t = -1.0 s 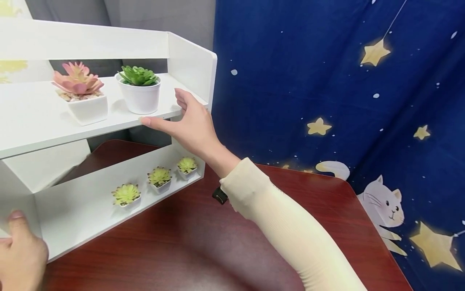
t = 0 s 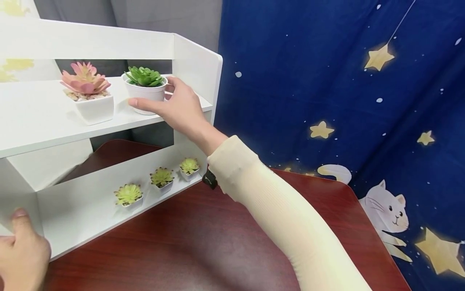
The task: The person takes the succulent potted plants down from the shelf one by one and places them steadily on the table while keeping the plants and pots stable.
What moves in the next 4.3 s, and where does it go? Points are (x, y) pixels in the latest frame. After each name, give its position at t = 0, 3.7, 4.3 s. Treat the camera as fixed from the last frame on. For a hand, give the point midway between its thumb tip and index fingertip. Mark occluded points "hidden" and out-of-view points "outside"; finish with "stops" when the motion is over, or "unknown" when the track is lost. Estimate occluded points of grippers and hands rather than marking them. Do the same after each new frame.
dark green succulent in round white pot: (146, 90) (274, 177) (274, 189)
left hand: (14, 219) (14, 213) outside
right hand: (145, 87) (272, 177) (272, 188)

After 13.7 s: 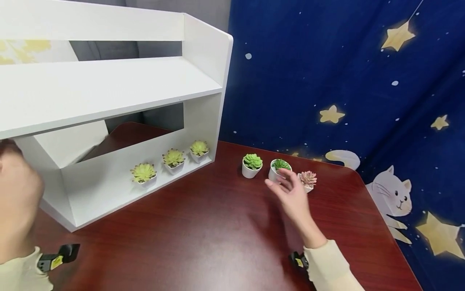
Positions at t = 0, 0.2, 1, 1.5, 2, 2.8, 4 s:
yellow-green succulent in small white pot: (199, 151) (199, 151) (199, 151) (199, 151) (199, 151) (201, 151) (225, 160)
left hand: (10, 167) (8, 163) outside outside outside outside (1, 147)
right hand: (270, 175) (250, 176) (205, 157) (199, 155) (194, 154) (195, 154) (219, 160)

